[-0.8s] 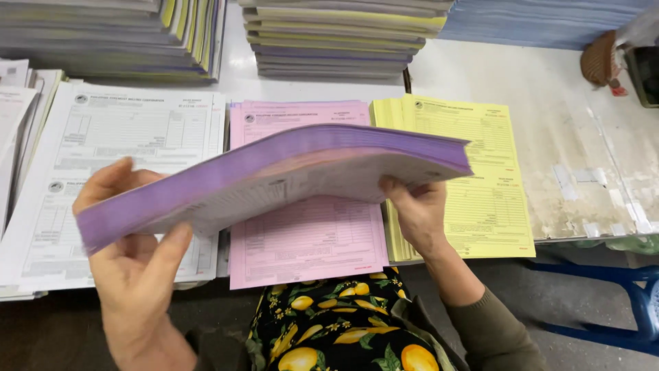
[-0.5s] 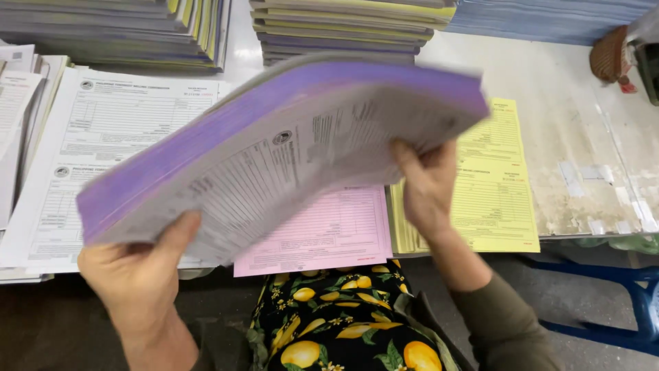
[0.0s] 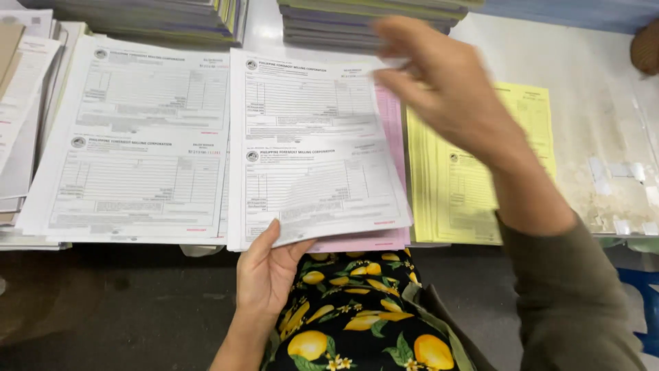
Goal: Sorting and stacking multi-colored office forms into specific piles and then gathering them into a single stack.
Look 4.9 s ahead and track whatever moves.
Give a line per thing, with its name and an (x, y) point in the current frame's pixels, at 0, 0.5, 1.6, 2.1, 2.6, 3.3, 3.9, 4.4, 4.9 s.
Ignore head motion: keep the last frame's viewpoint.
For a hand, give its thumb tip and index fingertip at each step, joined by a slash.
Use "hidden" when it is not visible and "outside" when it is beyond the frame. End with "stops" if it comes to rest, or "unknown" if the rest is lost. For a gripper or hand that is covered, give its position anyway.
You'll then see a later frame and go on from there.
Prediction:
stack of collated forms with white top sheet: (314, 147) (329, 158) (333, 159) (383, 125) (384, 91) (334, 142) (341, 137) (315, 134) (311, 148)
left hand: (272, 218)/(289, 201) (284, 223)/(294, 190) (280, 139)/(274, 107) (273, 151)/(243, 102) (278, 129)/(266, 87) (272, 180)/(263, 148) (222, 187)/(206, 174) (202, 186)/(173, 160) (209, 173)/(173, 137)
right hand: (382, 69)/(383, 31) (389, 188)/(396, 146) (367, 133)/(370, 99) (459, 148)/(492, 109) (443, 132)/(446, 117) (491, 131)/(432, 133) (435, 140)/(447, 108) (433, 142)/(462, 102) (408, 154)/(409, 133)

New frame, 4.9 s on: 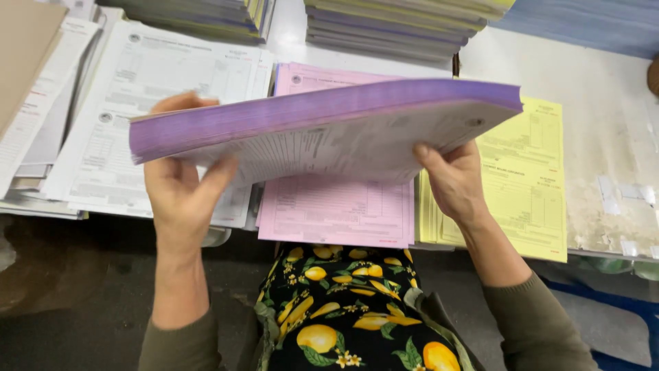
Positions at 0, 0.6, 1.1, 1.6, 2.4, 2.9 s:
stack of collated forms with white top sheet: (329, 134) (340, 69) outside outside outside outside
left hand: (233, 150)/(202, 112) (217, 105)/(210, 87) unknown
right hand: (422, 149)/(424, 128) (443, 122)/(450, 103) unknown

